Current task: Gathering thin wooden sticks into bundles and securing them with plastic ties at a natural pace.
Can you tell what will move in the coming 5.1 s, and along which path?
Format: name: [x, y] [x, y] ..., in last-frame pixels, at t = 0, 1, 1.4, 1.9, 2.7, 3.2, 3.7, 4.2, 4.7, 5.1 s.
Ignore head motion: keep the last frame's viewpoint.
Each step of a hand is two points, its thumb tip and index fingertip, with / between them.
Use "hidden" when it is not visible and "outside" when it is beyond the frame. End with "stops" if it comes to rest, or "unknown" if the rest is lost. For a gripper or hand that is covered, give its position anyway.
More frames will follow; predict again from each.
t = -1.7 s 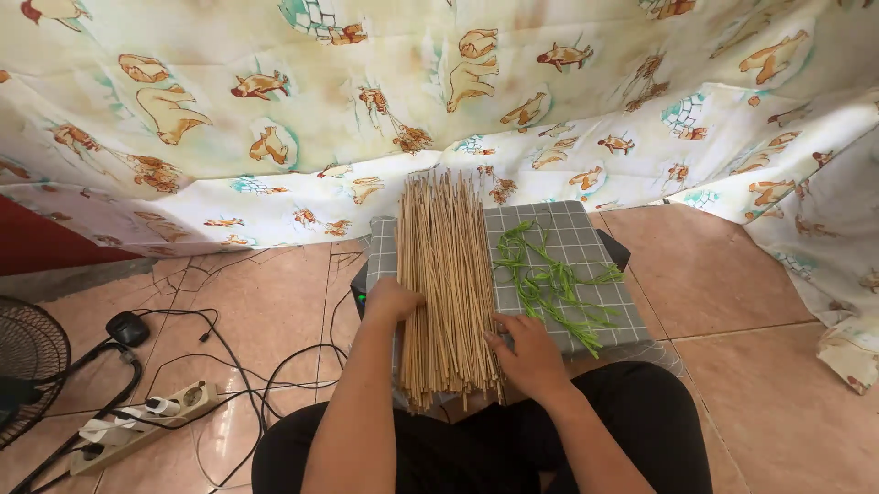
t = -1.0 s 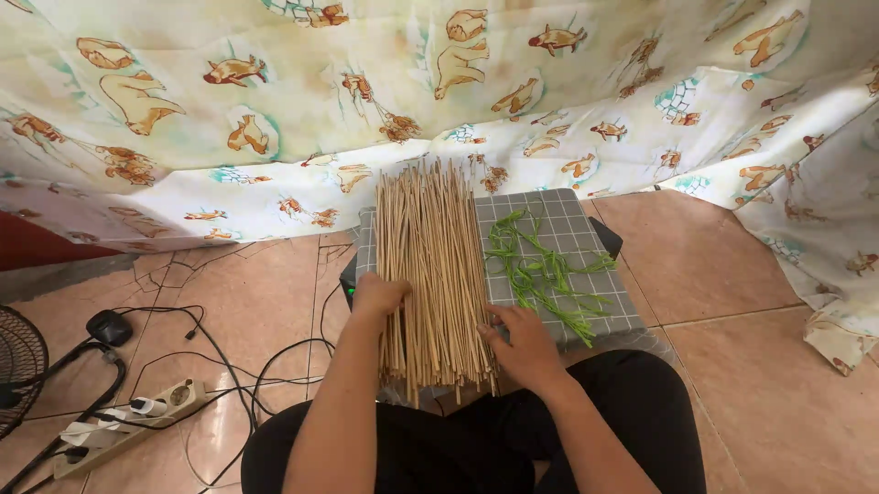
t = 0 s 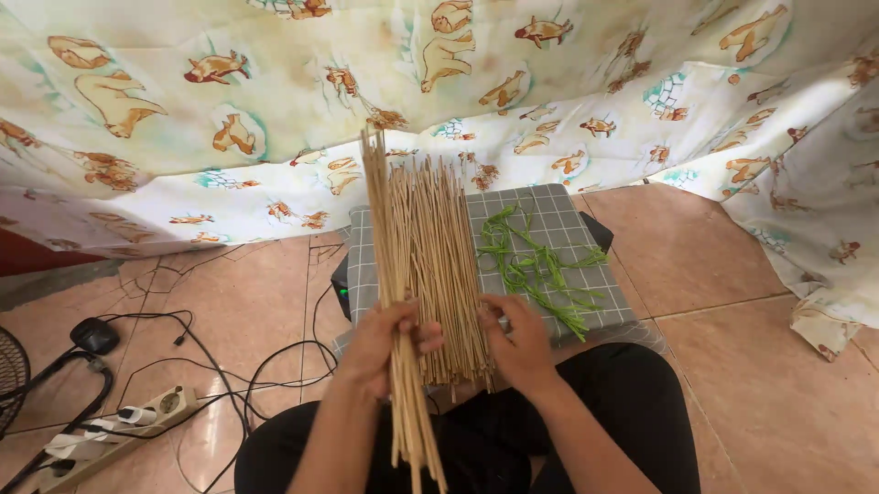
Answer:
bundle of thin wooden sticks: [396, 305] [334, 187] [264, 205] [353, 178] [315, 194] [325, 175] [478, 157] [410, 172] [371, 189] [277, 202]
green plastic tie: hidden hidden hidden hidden hidden [540, 260] [528, 254] [623, 279] [459, 271] [508, 278]
left hand: [413, 300]/[399, 320] [434, 270]/[430, 244] [406, 259]/[398, 256] [451, 266]/[461, 259] [365, 266]/[375, 280] [375, 260]/[379, 268] [479, 270]/[474, 250] [412, 266]/[412, 265] [345, 280]/[348, 278] [325, 250]/[331, 277]
right hand: [483, 305]/[479, 298] [455, 379]/[446, 370] [538, 308]/[473, 298] [496, 309]/[455, 318] [571, 264]/[567, 260] [542, 252]/[542, 243] [534, 235]/[532, 223] [709, 212]/[716, 193] unknown

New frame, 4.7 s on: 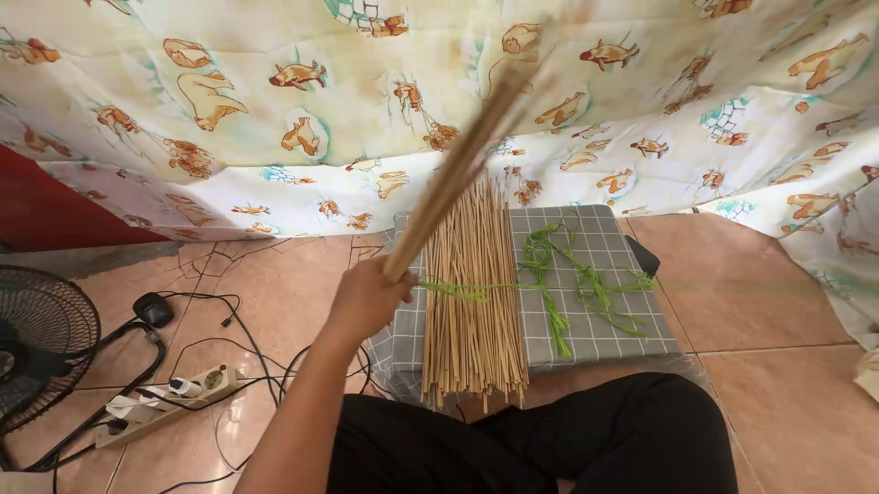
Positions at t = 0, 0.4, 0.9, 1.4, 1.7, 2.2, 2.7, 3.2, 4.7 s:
bundle of thin wooden sticks: [439, 199] [358, 201] [412, 212] [444, 195] [449, 190] [491, 200] [471, 209] [385, 200] [436, 392]
green plastic tie: [515, 287] [569, 300] [504, 368] [514, 330] [611, 326] [632, 278] [505, 322] [496, 293] [561, 290]
left hand: [406, 281]/[407, 281] [394, 251]/[396, 277] [458, 302]/[456, 307] [448, 306]/[438, 312] [439, 296]/[447, 288] [475, 314]/[475, 317] [475, 313]/[478, 319] [467, 283]/[478, 287] [548, 407]/[544, 380]

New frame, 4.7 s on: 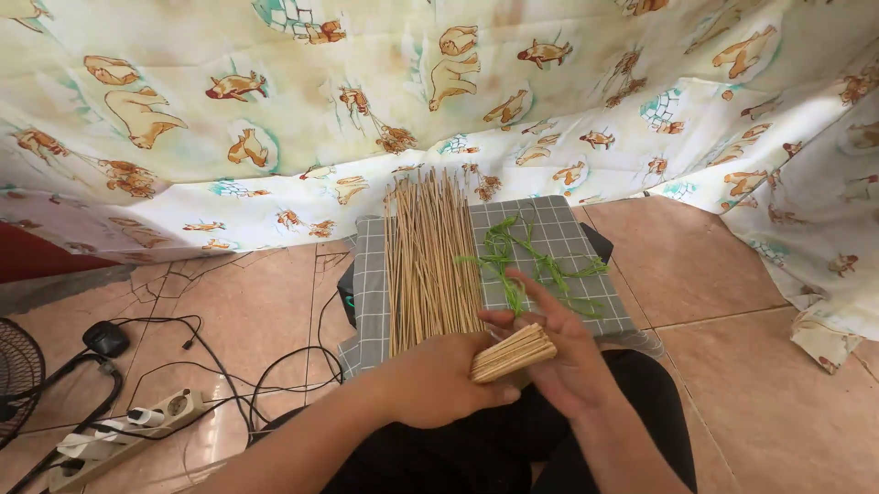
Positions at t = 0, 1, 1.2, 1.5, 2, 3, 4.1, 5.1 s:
bundle of thin wooden sticks: [391, 398] [322, 413] [344, 404] [287, 376] [243, 381] [240, 371] [229, 401] [235, 424]
green plastic tie: [505, 281] [509, 306] [499, 288] [459, 324] [523, 377] [496, 371] [448, 343] [459, 357]
left hand: [501, 398]/[499, 371] [505, 426]/[493, 416] [483, 405]/[510, 405] [422, 331]/[457, 329] [456, 377]/[445, 383] [442, 368]/[428, 363] [406, 349]/[402, 356] [417, 372]/[413, 377]
right hand: [548, 325]/[516, 267] [495, 327]/[478, 312] [546, 257]/[561, 202] [494, 399]/[472, 383] [488, 304]/[481, 300] [511, 435]/[500, 419] outside/[484, 488] [468, 426]/[456, 425]

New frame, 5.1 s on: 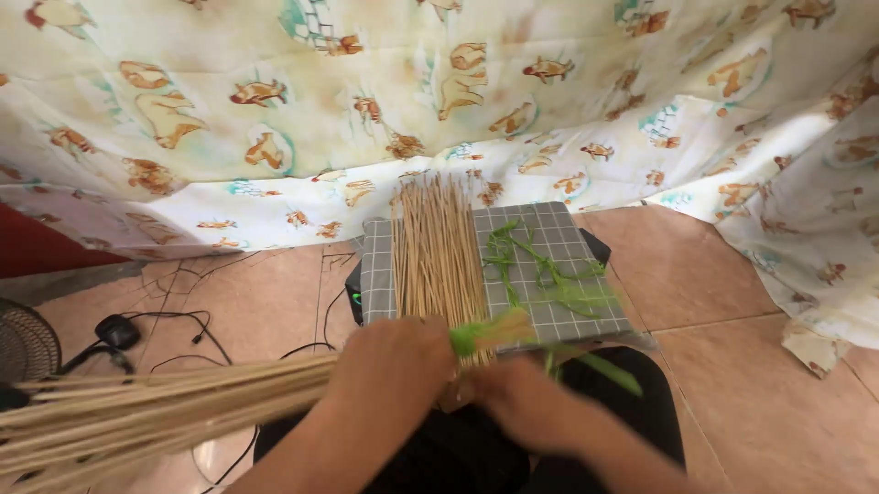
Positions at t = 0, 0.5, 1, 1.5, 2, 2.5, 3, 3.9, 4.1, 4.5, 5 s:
bundle of thin wooden sticks: [261, 391] [271, 388] [347, 415] [459, 445] [475, 432] [467, 422] [461, 431] [470, 416] [477, 414] [467, 417] [462, 418]
green plastic tie: [470, 338] [485, 346] [492, 363] [492, 376] [503, 340] [492, 328] [497, 359] [506, 337] [509, 343] [498, 329] [492, 326]
left hand: [430, 350]/[426, 356] [441, 351]/[433, 355] [503, 387]/[462, 378] [485, 357]/[493, 374] [486, 328]/[497, 315] [465, 318]/[477, 317] [504, 360]/[500, 336] [497, 320]/[492, 339] [496, 333]/[510, 343] [494, 347]/[499, 336] [488, 336]/[487, 321]
right hand: [478, 399]/[466, 400] [483, 358]/[466, 366] [498, 352]/[504, 353] [511, 377]/[509, 391] [516, 356]/[520, 364] [536, 337]/[506, 324] [484, 345]/[482, 320] [498, 351]/[499, 344] [513, 343]/[509, 329] [505, 321]/[501, 312] [499, 317]/[494, 309]

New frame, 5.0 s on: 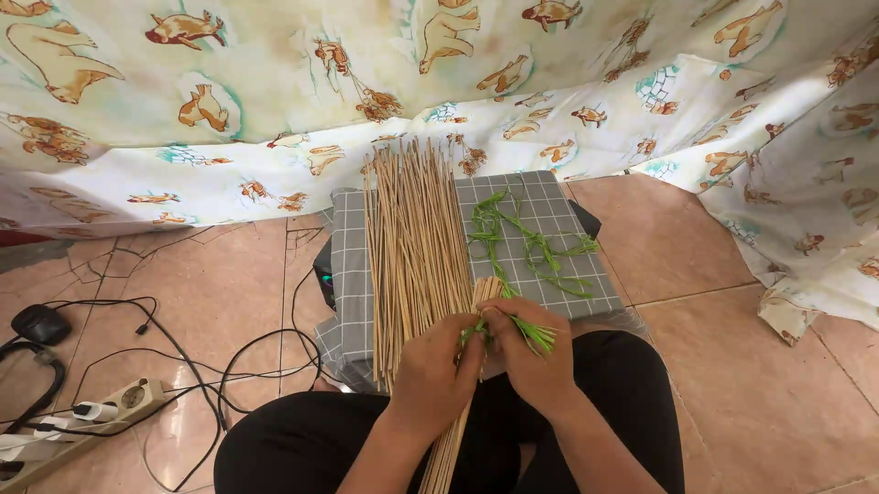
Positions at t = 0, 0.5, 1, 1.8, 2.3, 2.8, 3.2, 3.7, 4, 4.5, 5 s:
bundle of thin wooden sticks: [450, 436] [441, 433] [441, 435] [435, 439] [428, 438] [444, 425] [640, 229] [593, 228] [560, 219] [560, 235] [560, 235]
green plastic tie: [482, 328] [476, 324] [471, 336] [465, 333] [451, 333] [470, 338] [544, 330] [613, 323] [590, 319] [589, 300] [589, 300]
left hand: [477, 340]/[476, 323] [466, 334]/[466, 314] [459, 331]/[466, 338] [461, 325]/[466, 329] [437, 312]/[430, 284] [438, 317]/[446, 289] [342, 309]/[330, 265] [367, 306]/[362, 281] [402, 305]/[374, 297] [402, 287]/[378, 298] [400, 283]/[389, 288]
right hand: [489, 317]/[482, 308] [497, 333]/[533, 294] [485, 334]/[486, 321] [486, 336]/[494, 356] [504, 335]/[518, 360] [464, 363]/[456, 353] [686, 320]/[699, 287] [610, 283]/[622, 257] [581, 273]/[583, 255] [520, 290]/[533, 273] [489, 324]/[489, 301]

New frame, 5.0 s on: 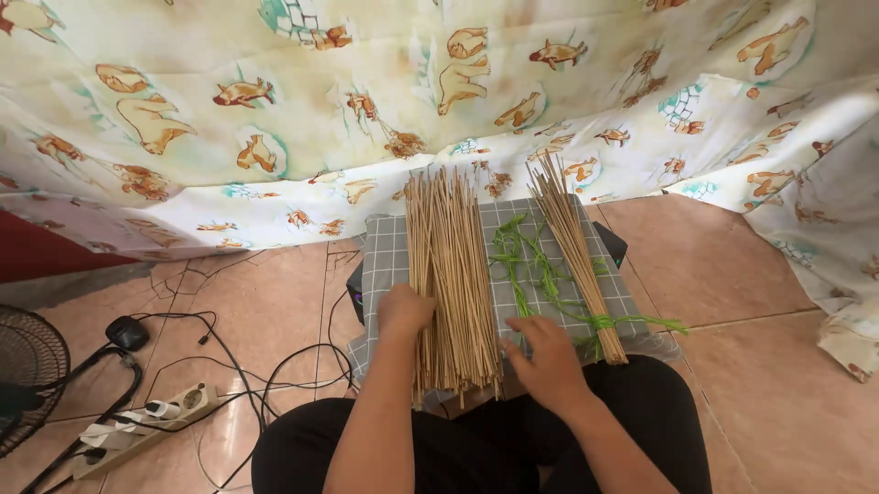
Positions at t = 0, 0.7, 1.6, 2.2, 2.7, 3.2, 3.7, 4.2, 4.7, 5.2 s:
bundle of thin wooden sticks: [419, 281] [416, 283] [414, 284] [400, 315] [348, 201] [392, 201] [482, 205] [390, 211] [420, 199] [423, 196]
green plastic tie: hidden hidden hidden hidden hidden hidden hidden hidden [546, 245] [541, 273]
left hand: [426, 304]/[416, 308] [427, 301]/[426, 299] [418, 302]/[418, 304] [415, 313]/[415, 319] [389, 271]/[382, 277] [404, 271]/[396, 273] [446, 310]/[429, 296] [410, 269]/[408, 296] [441, 281]/[442, 278] [456, 282]/[462, 289]
right hand: [506, 344]/[508, 322] [439, 369]/[448, 330] [447, 367]/[450, 325] [446, 369]/[453, 332] [461, 354]/[462, 323] [456, 347]/[470, 303] [418, 275]/[409, 248] [517, 275]/[522, 267] [553, 239]/[548, 235] [595, 253]/[580, 234]

